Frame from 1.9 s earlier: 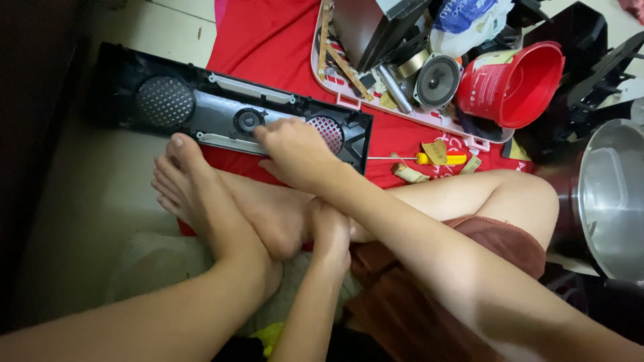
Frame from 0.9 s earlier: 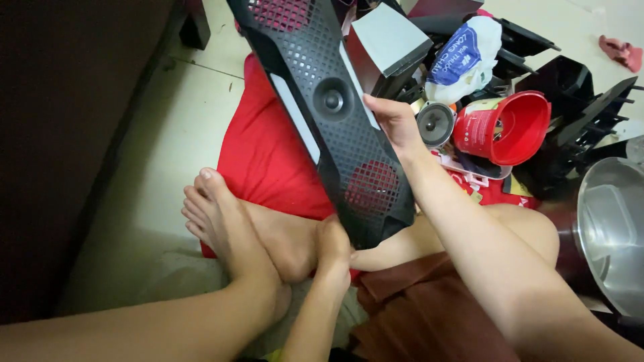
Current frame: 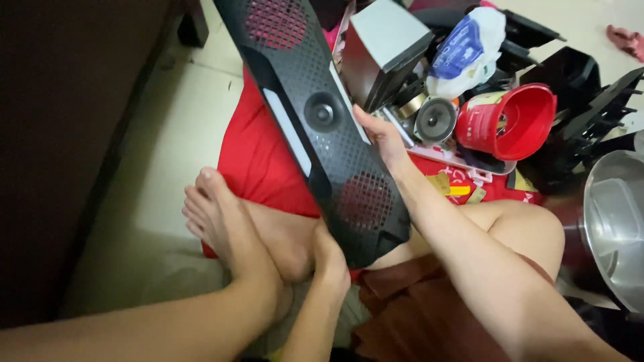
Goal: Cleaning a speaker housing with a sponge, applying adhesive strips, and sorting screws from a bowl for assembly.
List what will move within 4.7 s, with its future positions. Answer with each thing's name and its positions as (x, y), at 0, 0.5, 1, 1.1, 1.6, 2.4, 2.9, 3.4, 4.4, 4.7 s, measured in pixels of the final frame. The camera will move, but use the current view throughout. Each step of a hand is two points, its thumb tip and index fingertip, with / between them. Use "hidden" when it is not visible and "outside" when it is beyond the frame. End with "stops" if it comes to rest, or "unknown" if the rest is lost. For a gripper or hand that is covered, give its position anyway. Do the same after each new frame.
black plastic speaker housing: (318, 119) (322, 112) (284, 164) (279, 170) (285, 181) (302, 132) (330, 154) (344, 147) (369, 142) (371, 165)
translucent white plastic strip: (348, 101) (327, 94) (294, 142) (296, 157) stops
left hand: (317, 213)/(338, 210) (317, 204)/(346, 211) (302, 204)/(331, 213) (303, 204)/(330, 214) (315, 204)/(334, 214) (316, 212)/(317, 211) (317, 210)/(318, 211) (320, 212)/(322, 212) (336, 185)/(318, 189) (331, 185)/(316, 185)
right hand: (355, 106)/(341, 116) (343, 101)/(342, 113) (321, 142)/(332, 154) (331, 143)/(335, 153) (378, 150)/(373, 141) (384, 154)/(389, 168) (387, 138)/(402, 162) (403, 131)/(416, 155) (434, 189)/(451, 180) (418, 206)/(435, 199)

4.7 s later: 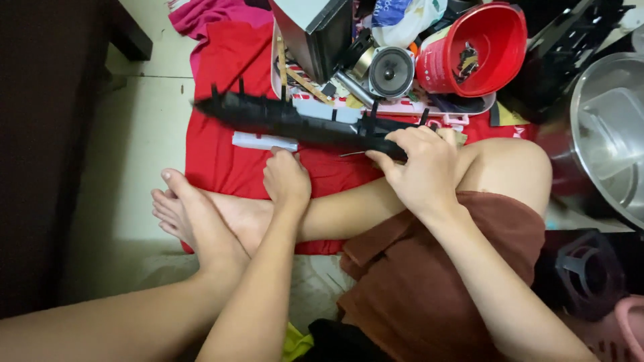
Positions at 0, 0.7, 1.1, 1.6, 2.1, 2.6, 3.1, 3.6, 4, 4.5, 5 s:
black plastic speaker housing: (312, 126) (315, 137) (315, 137) (308, 133) (282, 100) (263, 117) (254, 126) (275, 143) (281, 145) (263, 144) (261, 141)
translucent white plastic strip: (265, 142) (265, 142) (265, 142) (265, 142) (265, 142) (287, 152) (311, 164) (328, 147) (347, 143) (348, 159) (363, 187)
left hand: (295, 157)/(283, 161) (320, 167)/(320, 174) (277, 166)/(305, 164) (285, 134)/(311, 166) (298, 119)/(308, 128) (271, 132)/(284, 139) (254, 132)/(265, 145) (256, 157)/(259, 167) (265, 160)/(272, 170) (253, 156)/(256, 169) (253, 153)/(254, 172)
right hand: (370, 154)/(384, 143) (322, 149)/(307, 163) (299, 150)/(276, 162) (341, 190)/(335, 191) (313, 190)/(311, 188) (274, 170)/(279, 164) (314, 189)/(313, 181) (338, 167)/(349, 159) (361, 155)/(373, 141) (356, 150)/(347, 151) (340, 153)/(309, 169)

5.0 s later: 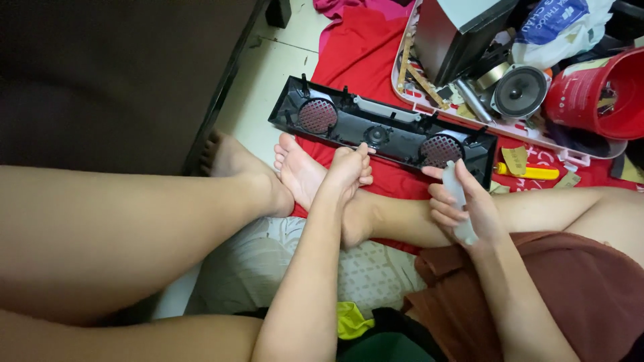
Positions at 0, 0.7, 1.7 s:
translucent white plastic strip: (458, 202) (423, 172) (394, 123)
left hand: (366, 140)/(366, 158) (374, 140)/(362, 156) (388, 145)/(378, 156)
right hand: (464, 160)/(425, 168) (442, 138)/(409, 143) (408, 129)/(410, 130)

